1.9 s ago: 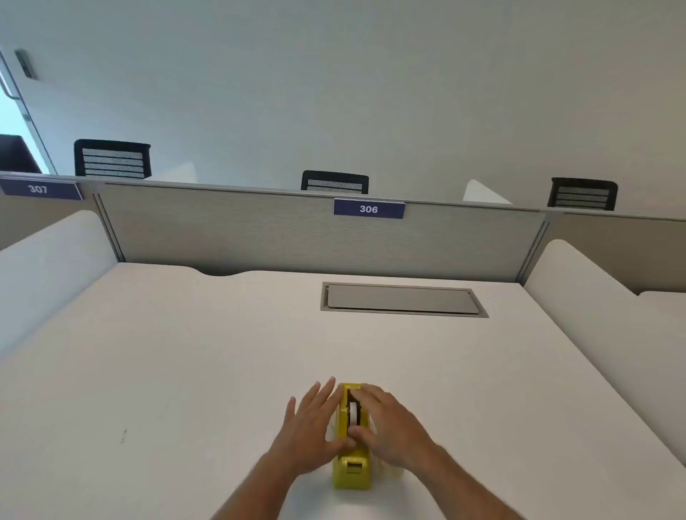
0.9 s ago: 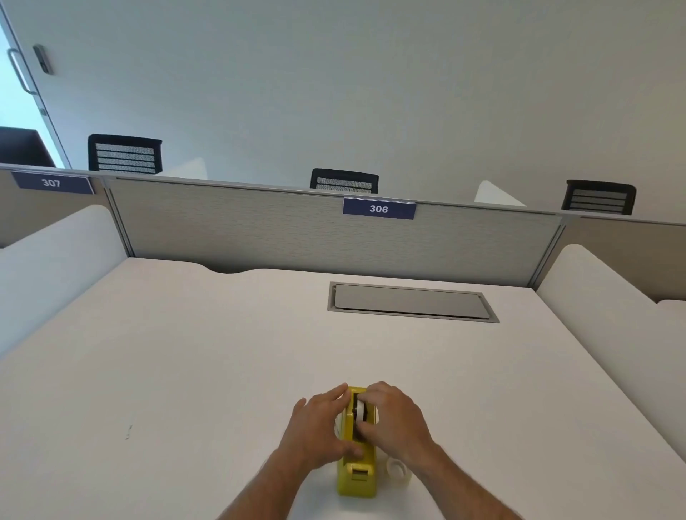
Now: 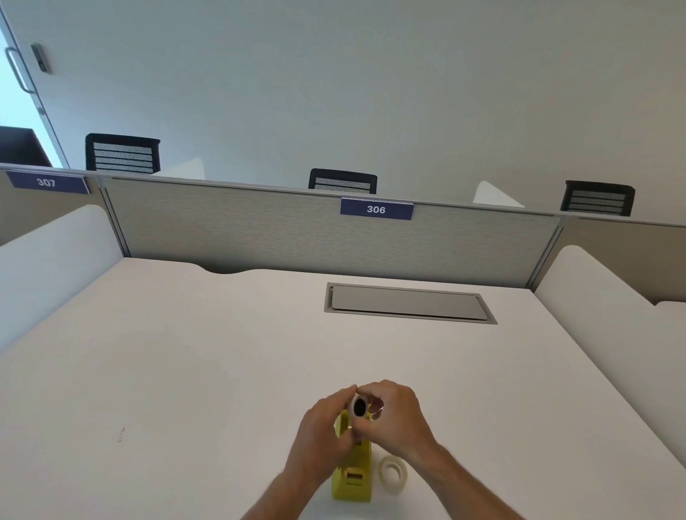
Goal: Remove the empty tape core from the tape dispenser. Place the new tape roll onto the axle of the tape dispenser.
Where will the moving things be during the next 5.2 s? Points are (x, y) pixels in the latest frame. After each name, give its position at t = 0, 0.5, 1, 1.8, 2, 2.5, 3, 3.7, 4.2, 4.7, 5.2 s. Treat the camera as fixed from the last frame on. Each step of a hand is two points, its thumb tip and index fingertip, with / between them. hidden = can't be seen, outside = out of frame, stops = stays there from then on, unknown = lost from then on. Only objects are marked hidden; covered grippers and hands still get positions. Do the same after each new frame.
empty white tape core: (358, 406) (362, 408) (370, 412) (395, 429) (394, 434) (393, 431) (393, 431) hidden hidden hidden hidden
black dispenser axle: (360, 407) (362, 410) (359, 409) (353, 409) (355, 412) (352, 416) (353, 421) (361, 422) (366, 423) (372, 427) (371, 433)
new clear tape roll: (392, 474) (392, 474) (392, 474) (392, 474) (392, 474) (392, 474) (390, 463) (385, 428) (382, 429) (382, 431) (379, 436)
left hand: (362, 429)/(359, 388) (362, 429)/(367, 389) (369, 431)/(376, 394) (358, 423)/(359, 394) (360, 427)/(360, 400) (357, 432)/(355, 404) (357, 436)/(354, 408) (361, 435)/(364, 409) (367, 434)/(369, 408) (369, 437)/(378, 412) (369, 440)/(381, 415)
right hand: (351, 419)/(353, 401) (360, 415)/(360, 402) (367, 415)/(368, 405) (403, 427)/(398, 429) (399, 428)/(397, 431) (388, 448)/(392, 433) (378, 477)/(385, 446) (377, 444)/(378, 414) (376, 432)/(376, 415) (379, 423)/(374, 412) (378, 425)/(372, 416)

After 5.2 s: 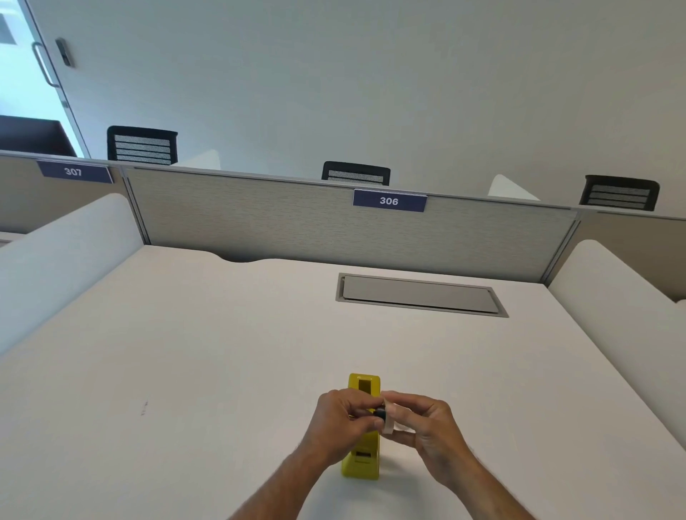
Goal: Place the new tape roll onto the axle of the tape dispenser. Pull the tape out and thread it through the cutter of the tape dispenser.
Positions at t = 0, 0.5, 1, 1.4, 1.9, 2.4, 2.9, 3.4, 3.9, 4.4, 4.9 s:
black dispenser axle: (381, 414) (371, 408) (361, 401) (362, 396) (361, 397) (361, 400) stops
new clear tape roll: (388, 417) (379, 410) (367, 403) (368, 399) (366, 401) (367, 403) stops
left hand: (378, 421)/(391, 397) (366, 417)/(380, 394) (361, 410)/(357, 356) (361, 402)/(358, 351) (364, 402)/(356, 350) (364, 406)/(357, 356) (364, 419)/(366, 383) (367, 419)/(369, 388) stops
right hand: (387, 407)/(381, 398) (373, 431)/(374, 396) (361, 419)/(362, 390) (362, 412)/(362, 384) (363, 413)/(359, 384) (361, 413)/(358, 384) (359, 417)/(356, 387) (364, 405)/(355, 390) (366, 403)/(359, 395) (364, 403)/(363, 402) (366, 408)/(364, 400)

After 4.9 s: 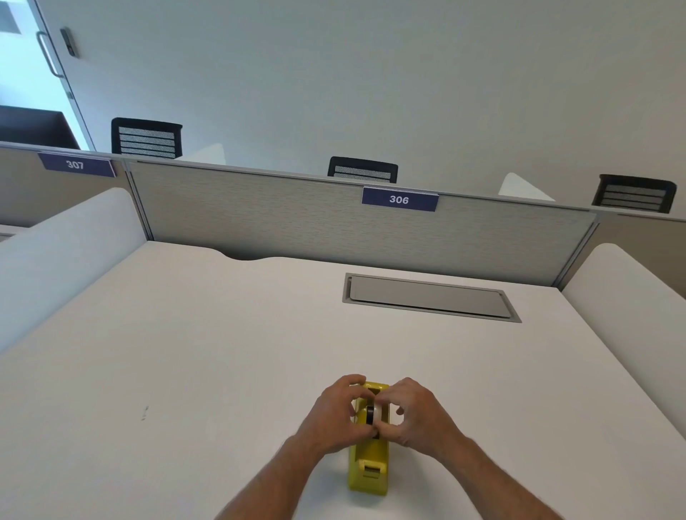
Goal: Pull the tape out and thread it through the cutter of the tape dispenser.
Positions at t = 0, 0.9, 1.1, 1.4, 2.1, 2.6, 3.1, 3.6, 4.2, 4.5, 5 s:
right hand: (375, 420)/(373, 411) (377, 418)/(374, 413) (377, 412)/(373, 409) (376, 414)/(372, 410) (376, 417)/(374, 409) (376, 408)/(374, 406) (376, 412)/(372, 407) (376, 406)/(373, 404) (375, 412)/(372, 406) (376, 407)/(373, 405) (375, 423)/(372, 405)

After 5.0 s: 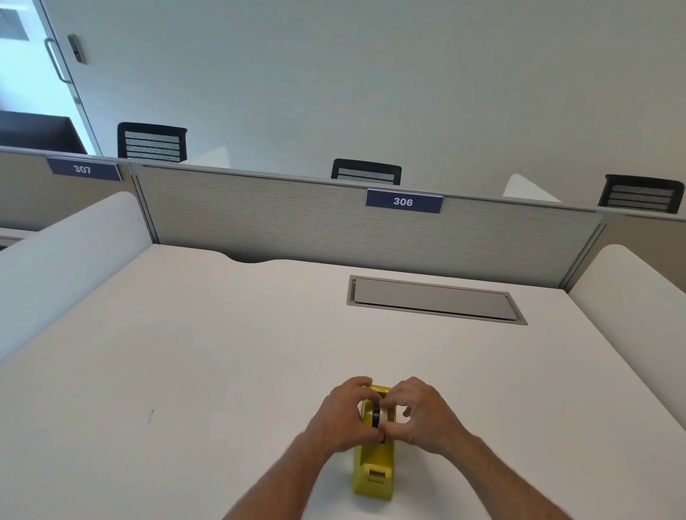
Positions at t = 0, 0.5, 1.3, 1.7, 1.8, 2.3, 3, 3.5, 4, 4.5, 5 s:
right hand: (381, 427)/(377, 409) (382, 419)/(377, 409) (382, 423)/(379, 415) (383, 418)/(379, 416) (382, 416)/(378, 415) (379, 430)/(376, 408) (380, 415)/(374, 408) stops

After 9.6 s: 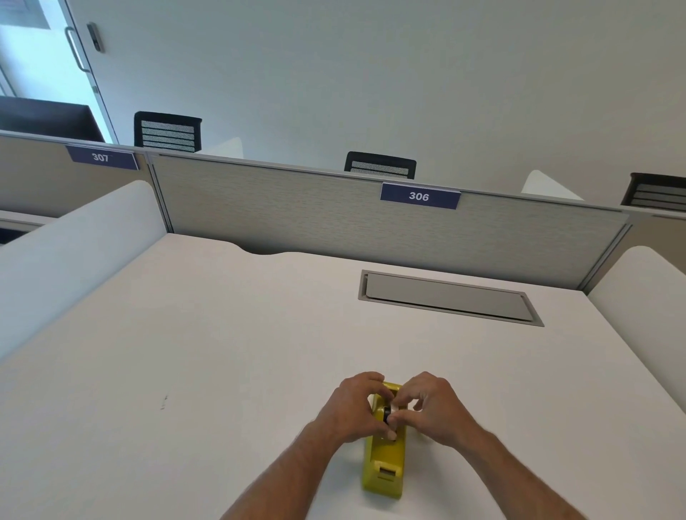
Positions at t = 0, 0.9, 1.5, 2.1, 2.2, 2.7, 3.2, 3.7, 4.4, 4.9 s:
right hand: (390, 421)/(393, 410) (392, 408)/(390, 408) (390, 413)/(392, 409) (393, 403)/(389, 404) (392, 401)/(389, 403) (391, 411)/(389, 408) (392, 401)/(390, 403) (392, 409)/(390, 405) (393, 402)/(395, 407) (392, 407)/(391, 407)

